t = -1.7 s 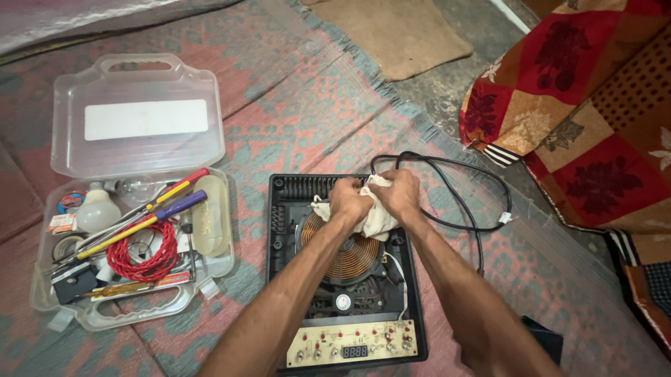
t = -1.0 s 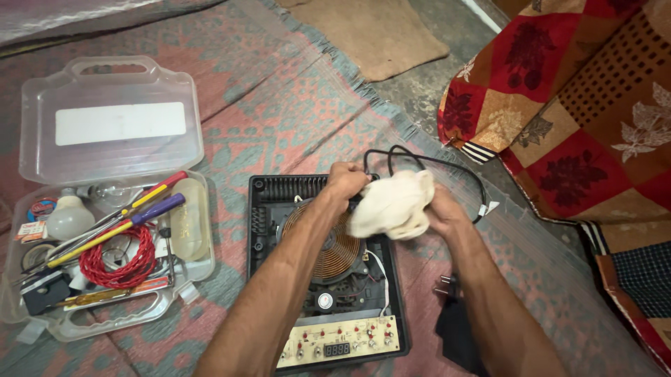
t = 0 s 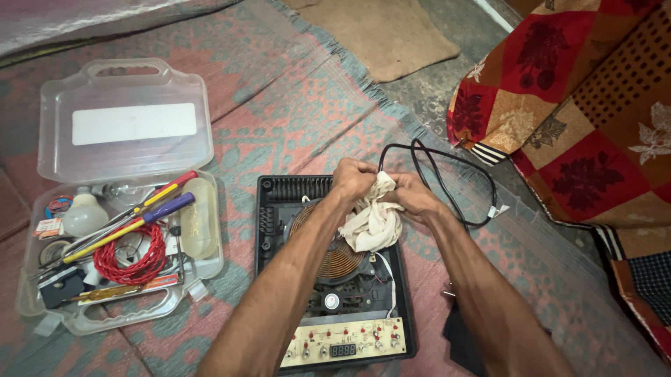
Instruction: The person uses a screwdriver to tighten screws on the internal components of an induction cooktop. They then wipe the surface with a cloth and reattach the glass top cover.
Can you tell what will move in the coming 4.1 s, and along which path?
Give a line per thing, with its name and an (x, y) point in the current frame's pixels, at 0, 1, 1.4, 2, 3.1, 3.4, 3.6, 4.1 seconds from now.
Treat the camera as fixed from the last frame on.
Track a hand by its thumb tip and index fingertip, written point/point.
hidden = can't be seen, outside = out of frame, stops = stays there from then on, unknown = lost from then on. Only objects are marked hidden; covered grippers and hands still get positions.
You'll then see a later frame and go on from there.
cream cleaning cloth: (372, 220) (441, 292) stops
left hand: (375, 180)/(378, 172) (357, 175)/(359, 167) (354, 182)/(361, 168) (352, 182)/(358, 169) (353, 184)/(352, 172) (357, 184)/(351, 172) stops
right hand: (378, 201)/(367, 186) (399, 192)/(391, 173) (372, 192)/(367, 170) (372, 184)/(360, 170) (368, 187)/(360, 174) (372, 187)/(368, 164) (373, 187)/(371, 170) (373, 181)/(363, 168)

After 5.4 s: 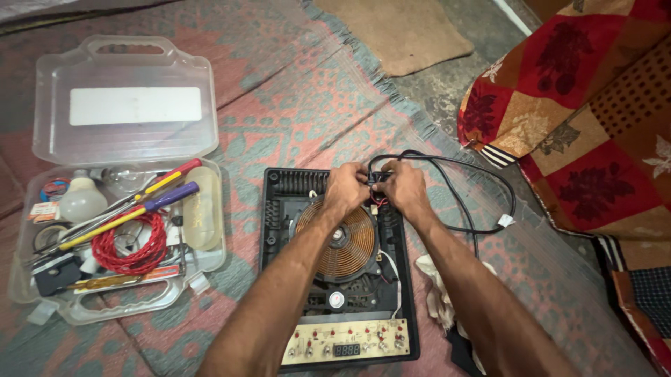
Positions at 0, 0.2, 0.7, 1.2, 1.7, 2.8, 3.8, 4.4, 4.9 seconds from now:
left hand: (372, 186)/(365, 172) (373, 187)/(369, 171) (345, 217)/(349, 201) (331, 262)/(337, 251) (308, 266)/(311, 254) (295, 293)/(298, 289) (289, 314)/(294, 305) (296, 306)/(302, 299) (347, 342)/(356, 318)
right hand: (376, 189)/(386, 171) (376, 189)/(387, 166) (379, 234)/(383, 214) (357, 345)/(355, 306) outside/(348, 327) (346, 364)/(339, 325) (345, 366)/(337, 327) (349, 362)/(343, 309) (421, 328)/(421, 316)

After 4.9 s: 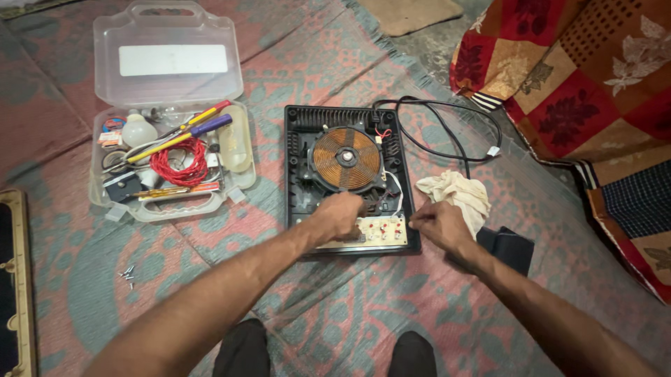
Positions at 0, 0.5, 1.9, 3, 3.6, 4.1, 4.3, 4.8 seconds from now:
left hand: (353, 234)/(360, 219) (358, 235)/(360, 222) (358, 229)/(358, 222) (358, 234)/(359, 223) (361, 244)/(359, 223) (358, 227)/(347, 199) (313, 200)/(285, 182) (309, 215)/(295, 176)
right hand: (414, 223)/(414, 217) (409, 227)/(410, 223) (407, 226)/(408, 222) (404, 217)/(400, 222) (403, 221)/(400, 221) (404, 224)/(399, 222) (404, 223)/(399, 222) (410, 215)/(406, 206)

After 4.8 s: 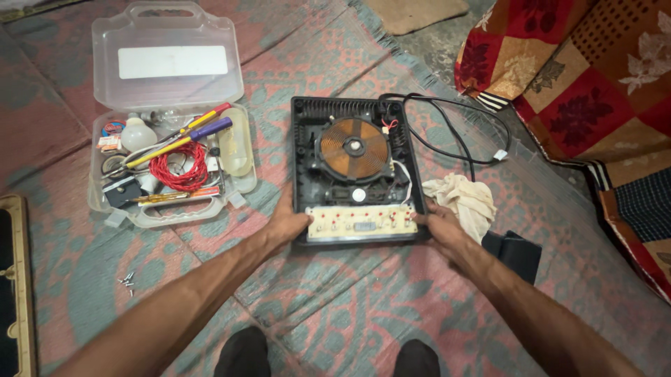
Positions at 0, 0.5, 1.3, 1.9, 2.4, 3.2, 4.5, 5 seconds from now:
open black induction cooktop: (355, 171) (354, 155) stops
left hand: (310, 217)/(297, 177) (306, 195)/(296, 161) (308, 200)/(307, 176) (311, 200)/(304, 175) (313, 199)/(308, 177) (319, 200)/(307, 177) (318, 190)/(296, 170) (302, 188)/(282, 162)
right hand: (414, 217)/(409, 208) (404, 205)/(398, 200) (399, 208)/(396, 198) (401, 204)/(396, 197) (390, 208)/(395, 198) (378, 207)/(408, 196) (345, 219)/(337, 192) (350, 240)/(345, 201)

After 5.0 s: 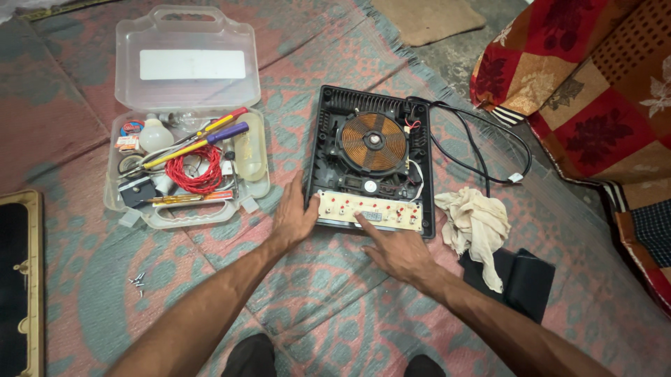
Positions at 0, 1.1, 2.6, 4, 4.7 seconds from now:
cream cleaning cloth: (475, 223) (475, 223) (466, 227) (434, 194) (431, 190)
left hand: (317, 196)/(298, 170) (338, 236)/(338, 198) (340, 198)/(337, 186) (369, 248)/(379, 217) (367, 249)/(379, 217)
right hand: (364, 251)/(360, 211) (364, 241)/(369, 202) (464, 203)/(470, 186) (395, 199)/(389, 197) (393, 204)/(394, 195)

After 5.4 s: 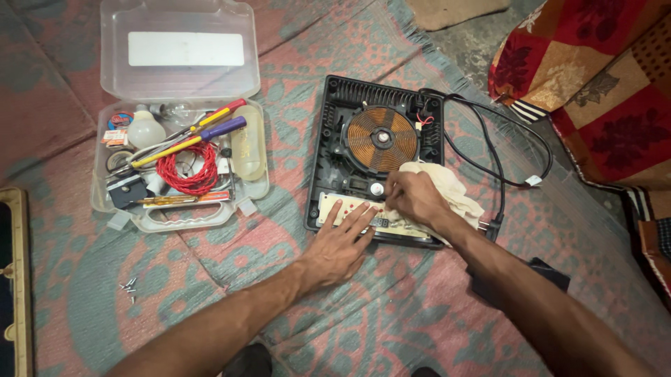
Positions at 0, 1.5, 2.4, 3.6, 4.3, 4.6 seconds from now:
left hand: (363, 258)/(370, 229) (350, 248)/(358, 227) (345, 251)/(350, 228) (342, 248)/(348, 227) (338, 255)/(348, 227) (336, 253)/(343, 225)
right hand: (391, 200)/(389, 195) (380, 204)/(376, 194) (362, 206)/(360, 188) (366, 191)/(365, 186) (366, 198)/(366, 192) (351, 187)/(354, 179)

